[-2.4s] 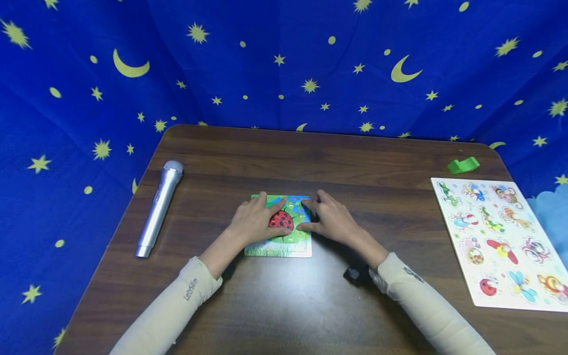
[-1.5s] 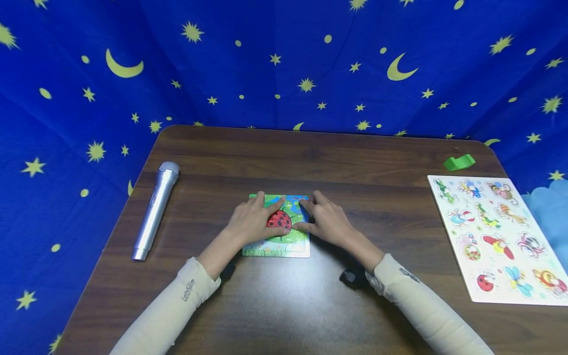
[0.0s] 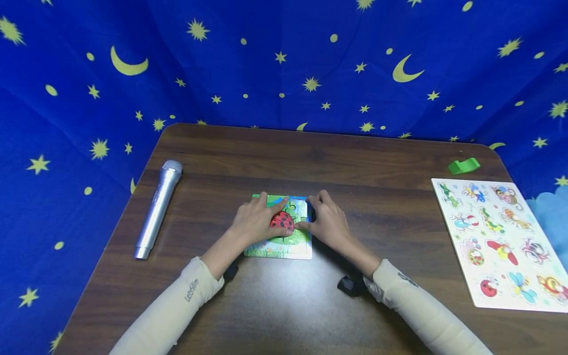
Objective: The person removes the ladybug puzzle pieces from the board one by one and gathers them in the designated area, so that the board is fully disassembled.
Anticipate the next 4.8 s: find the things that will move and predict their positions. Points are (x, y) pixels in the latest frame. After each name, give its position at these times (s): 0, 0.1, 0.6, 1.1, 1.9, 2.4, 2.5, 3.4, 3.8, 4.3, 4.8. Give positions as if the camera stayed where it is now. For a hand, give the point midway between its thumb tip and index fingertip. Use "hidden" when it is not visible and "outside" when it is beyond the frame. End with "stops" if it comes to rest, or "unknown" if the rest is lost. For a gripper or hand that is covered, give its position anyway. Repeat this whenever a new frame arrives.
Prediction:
blue corner puzzle piece with green spots: (298, 207) (298, 207) (299, 206) (298, 205) (299, 205) (325, 202) (335, 202) (376, 208) (390, 211) (396, 214) (394, 213)
left hand: (289, 216) (289, 216) (289, 216) (288, 215) (288, 216) (288, 215) (285, 215) (272, 212) (268, 214) stops
right hand: (299, 213) (299, 213) (300, 211) (298, 206) (301, 207) (325, 203) (335, 203) (378, 211) (390, 212) (397, 215) (379, 207)

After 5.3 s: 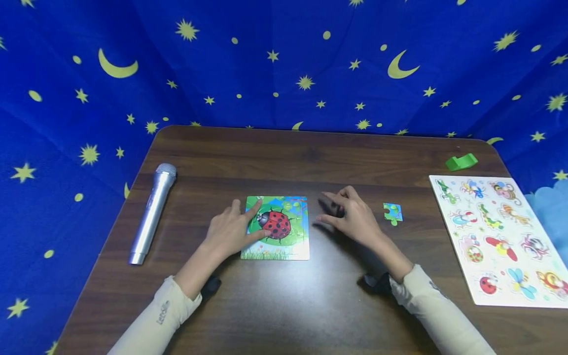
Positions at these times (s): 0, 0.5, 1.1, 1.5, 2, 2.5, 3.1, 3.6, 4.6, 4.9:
blue, green and red edge puzzle piece: (276, 208) (276, 208) (276, 208) (277, 208) (277, 208) (277, 207) (279, 207) (324, 203) (361, 205) (361, 205)
right hand: (319, 205) (281, 209) (277, 212) (277, 210) (275, 217) (275, 212) (280, 208) (325, 204) (362, 205) (363, 205)

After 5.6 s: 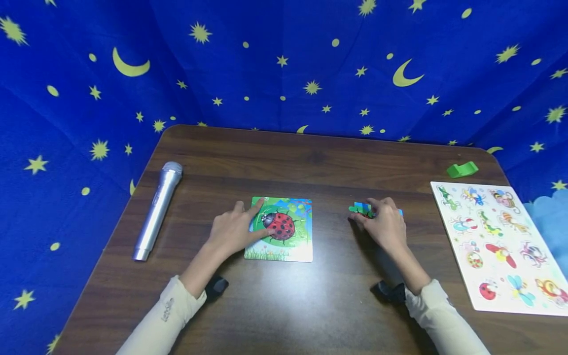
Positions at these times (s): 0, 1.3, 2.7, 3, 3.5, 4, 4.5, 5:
green corner puzzle piece with ladybug head: (263, 209) (263, 209) (265, 208) (267, 208) (288, 208) (322, 201) (332, 204) (331, 203)
right hand: (359, 208) (267, 214) (264, 217) (266, 214) (287, 209) (324, 203) (336, 204) (328, 207)

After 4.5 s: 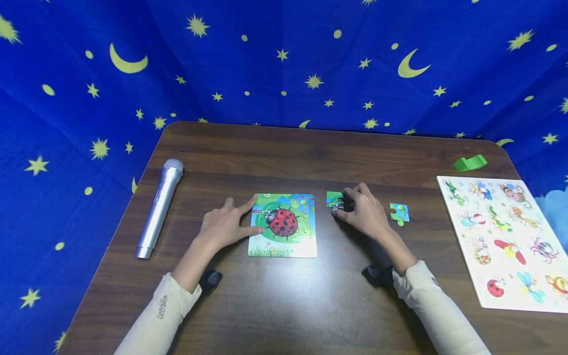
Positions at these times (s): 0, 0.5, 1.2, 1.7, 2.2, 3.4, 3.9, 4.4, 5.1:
light green and red edge puzzle piece: (300, 225) (300, 225) (300, 225) (300, 225) (300, 225) (300, 223) (300, 223) (300, 223) (364, 230)
left hand: (258, 213) (258, 213) (279, 231) stops
right hand: (339, 200) (331, 204) (301, 226) (301, 228) (299, 226) (299, 230) (298, 228) (299, 224) (361, 231)

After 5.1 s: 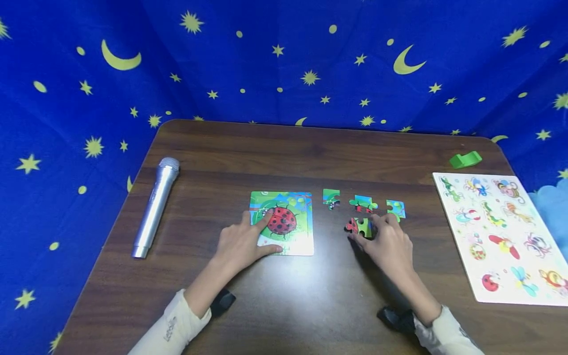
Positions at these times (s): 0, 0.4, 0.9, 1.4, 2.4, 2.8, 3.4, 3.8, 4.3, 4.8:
light green and red edge puzzle piece: (360, 227) (389, 231) (397, 232) stops
red puzzle piece with black spots: (281, 222) (281, 222) (281, 222) (281, 222) (281, 222) (281, 222) (281, 221) (281, 221) (282, 220) (327, 226)
left hand: (275, 230) (275, 230) (275, 230) (275, 230) (263, 230) stops
right hand: (358, 228) (389, 232) (396, 233) (382, 227) (282, 221) (280, 221) (276, 221) (278, 221) (281, 222) (325, 225)

